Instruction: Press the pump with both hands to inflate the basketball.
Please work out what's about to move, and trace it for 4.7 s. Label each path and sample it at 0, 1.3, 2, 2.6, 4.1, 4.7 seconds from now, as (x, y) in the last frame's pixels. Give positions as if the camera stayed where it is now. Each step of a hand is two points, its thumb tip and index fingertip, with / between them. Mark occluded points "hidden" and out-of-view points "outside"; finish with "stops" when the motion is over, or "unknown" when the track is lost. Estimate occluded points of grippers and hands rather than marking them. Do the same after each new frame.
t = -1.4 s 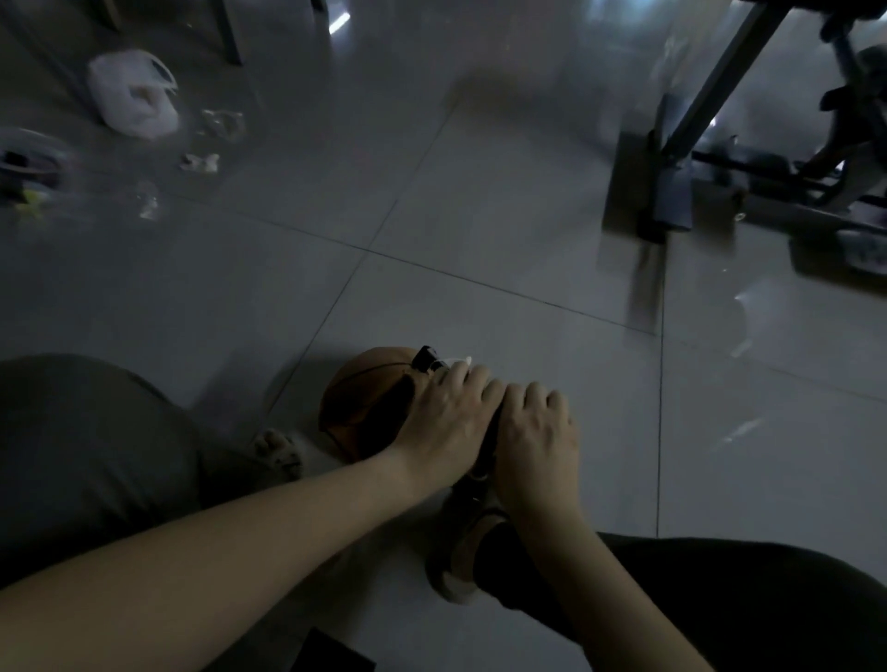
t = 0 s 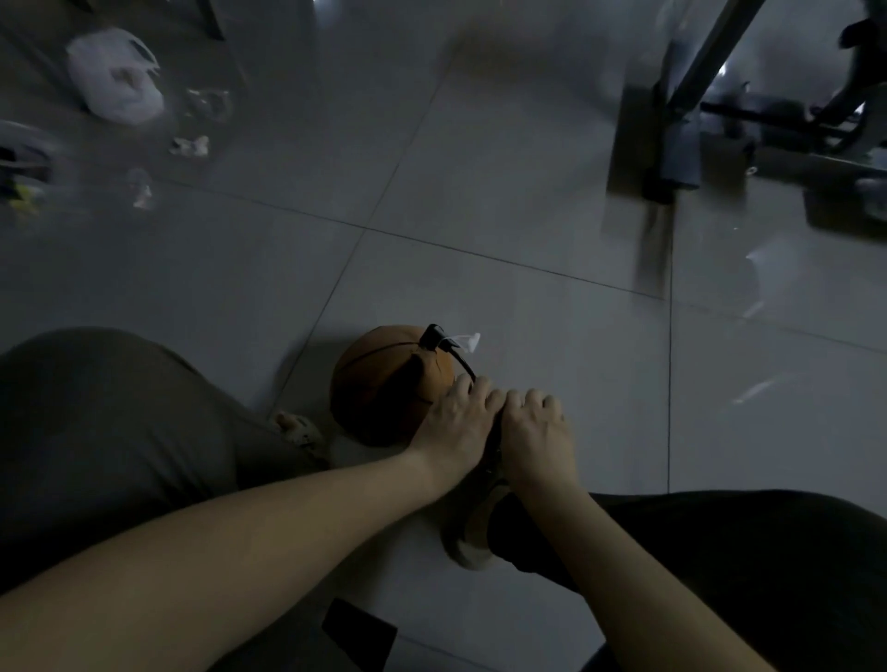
black hand air pump: (495, 435) (498, 431) (503, 431) (521, 370) (501, 407) (512, 433)
left hand: (484, 416)/(492, 404) (481, 405)/(488, 394) (482, 409)/(482, 396) (496, 329)/(498, 318) (476, 390)/(479, 369) (495, 407)/(497, 403)
right hand: (510, 427)/(514, 418) (516, 424)/(520, 419) (531, 418)/(532, 418) (559, 350)/(576, 355) (547, 410)/(555, 411) (550, 456)/(555, 443)

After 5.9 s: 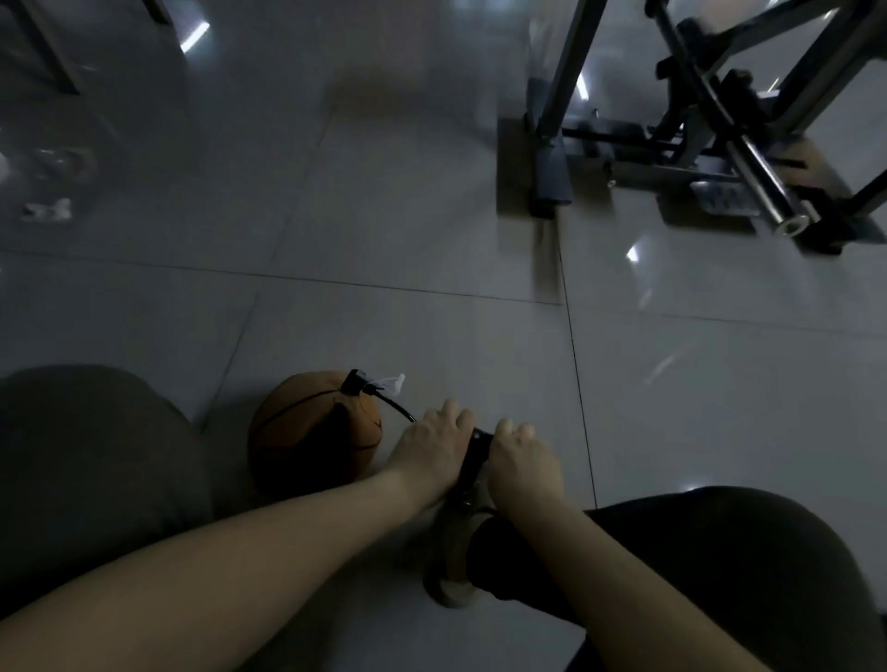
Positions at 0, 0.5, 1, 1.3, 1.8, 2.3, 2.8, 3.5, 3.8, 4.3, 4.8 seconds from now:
black hand air pump: (475, 454) (490, 398) (473, 453) (473, 450) (509, 420) (474, 454) (503, 390) (473, 458) (481, 425) (476, 445) (469, 451)
left hand: (467, 426)/(465, 420) (483, 371)/(470, 368) (467, 425)/(464, 418) (469, 425)/(466, 418) (507, 377)/(500, 370) (465, 436)/(462, 426) (501, 369)/(483, 353) (464, 435)/(462, 428) (468, 398)/(466, 392) (466, 418)/(465, 408) (458, 430)/(458, 422)
right hand: (500, 452)/(501, 442) (518, 383)/(518, 378) (485, 457)/(493, 448) (492, 452)/(492, 438) (543, 403)/(537, 387) (488, 461)/(489, 441) (529, 378)/(530, 363) (494, 465)/(494, 446) (505, 413)/(510, 407) (498, 432)/(500, 428) (490, 449)/(490, 440)

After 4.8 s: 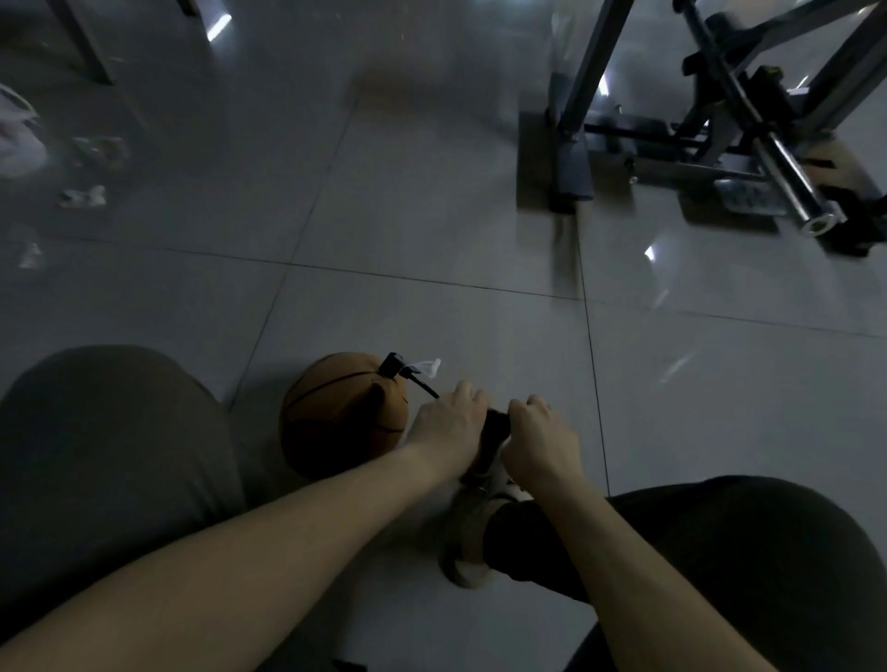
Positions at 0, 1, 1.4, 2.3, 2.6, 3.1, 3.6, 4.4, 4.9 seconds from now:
black hand air pump: (492, 435) (493, 437) (520, 388) (510, 412) (498, 411) (492, 456) (512, 389) (500, 448) (506, 412)
left hand: (482, 415)/(482, 407) (484, 418)/(482, 407) (511, 352)/(509, 341) (507, 387)/(499, 385) (497, 377)/(489, 376) (482, 441)/(486, 429) (510, 343)/(504, 343) (487, 433)/(489, 426) (503, 353)/(490, 389)
right hand: (513, 434)/(513, 425) (513, 442)/(510, 424) (546, 367)/(549, 341) (522, 413)/(523, 393) (519, 395)/(520, 390) (505, 447)/(506, 442) (529, 366)/(533, 359) (513, 453)/(513, 445) (539, 356)/(530, 400)

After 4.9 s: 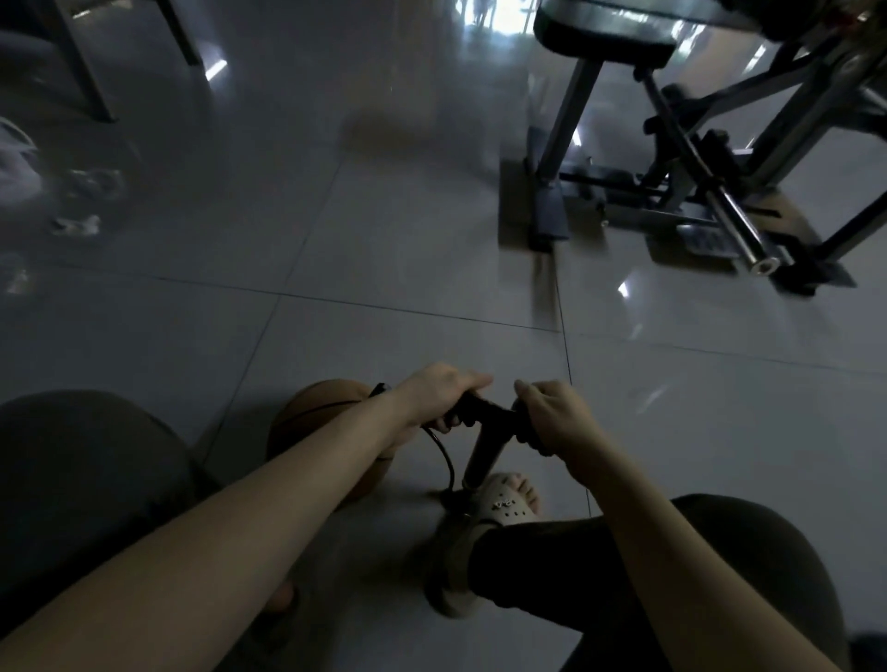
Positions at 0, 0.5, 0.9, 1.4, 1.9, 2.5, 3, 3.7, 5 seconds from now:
black hand air pump: (493, 431) (477, 462) (493, 434) (473, 439) (487, 476) (486, 448) (472, 435) (435, 447) (466, 452)
orange basketball: (323, 430) (323, 430) (323, 430) (323, 430) (323, 430) (323, 430) (323, 430) (331, 436) (346, 439)
left hand: (490, 376)/(479, 409) (460, 435)/(459, 447) (498, 395)/(481, 416) (461, 415)/(472, 407) (479, 451)/(485, 439) (476, 410)/(479, 406) (452, 433)/(462, 413) (350, 446)/(322, 397) (359, 440)/(342, 390)
right hand: (522, 380)/(515, 420) (499, 435)/(502, 461) (513, 424)/(515, 441) (494, 429)/(489, 406) (498, 471)/(499, 458) (482, 439)/(487, 426) (474, 458)/(473, 397) (438, 466)/(421, 421) (473, 448)/(465, 424)

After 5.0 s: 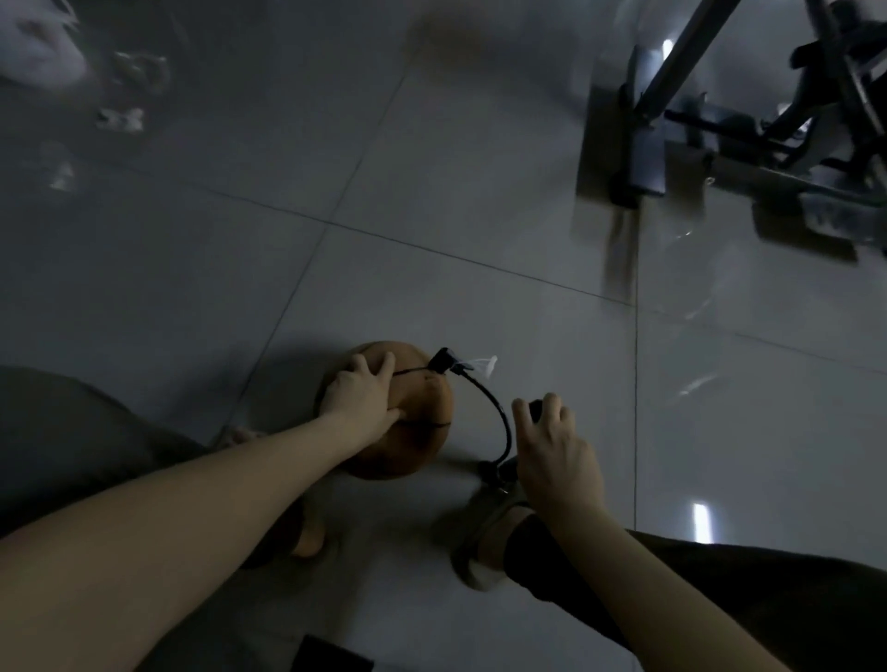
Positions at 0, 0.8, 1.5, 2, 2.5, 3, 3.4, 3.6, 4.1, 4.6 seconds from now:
black hand air pump: (524, 446) (577, 420) (543, 437) (528, 456) (514, 454) (545, 445) (518, 446) (507, 445) (554, 444) (519, 457)
left hand: (401, 407)/(388, 349) (410, 411)/(393, 357) (409, 410)/(388, 353) (415, 411)/(393, 350) (414, 409)/(392, 349) (417, 413)/(393, 349) (425, 406)/(401, 345) stops
right hand: (533, 442)/(527, 413) (577, 341)/(585, 365) (539, 367)/(562, 374) (532, 413)/(551, 418) (516, 441)/(529, 430) (573, 398)/(585, 344) (533, 436)/(544, 379) (519, 425)/(530, 370) (566, 400)/(589, 331) (532, 450)/(544, 391)

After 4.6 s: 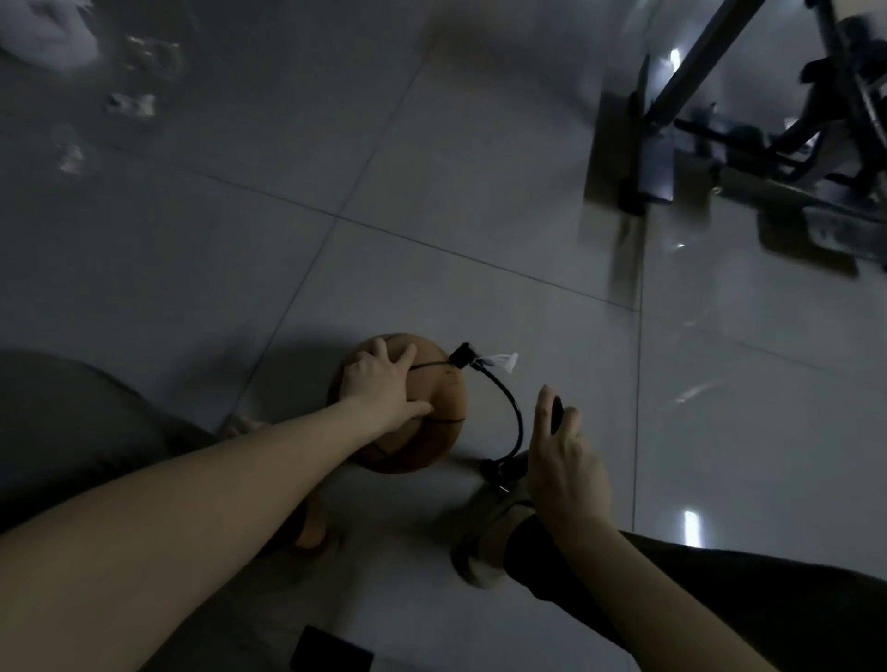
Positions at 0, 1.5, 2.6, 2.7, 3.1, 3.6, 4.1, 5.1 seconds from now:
black hand air pump: (527, 454) (525, 459) (522, 453) (522, 458) (577, 441) (528, 459) (536, 466) (521, 457)
orange basketball: (401, 403) (402, 412) (407, 406) (405, 411) (402, 411) (410, 406) (413, 414) (417, 414)
left hand: (431, 403)/(409, 340) (432, 437)/(417, 353) (435, 432)/(418, 348) (434, 432)/(419, 349) (434, 434)/(420, 350) (437, 421)/(423, 348) (446, 425)/(430, 353) (441, 433)/(438, 364)
right hand: (539, 448)/(553, 390) (540, 438)/(551, 380) (534, 447)/(545, 393) (532, 453)/(539, 395) (609, 378)/(611, 335) (549, 441)/(555, 393) (554, 415)/(555, 378) (538, 431)/(546, 387)

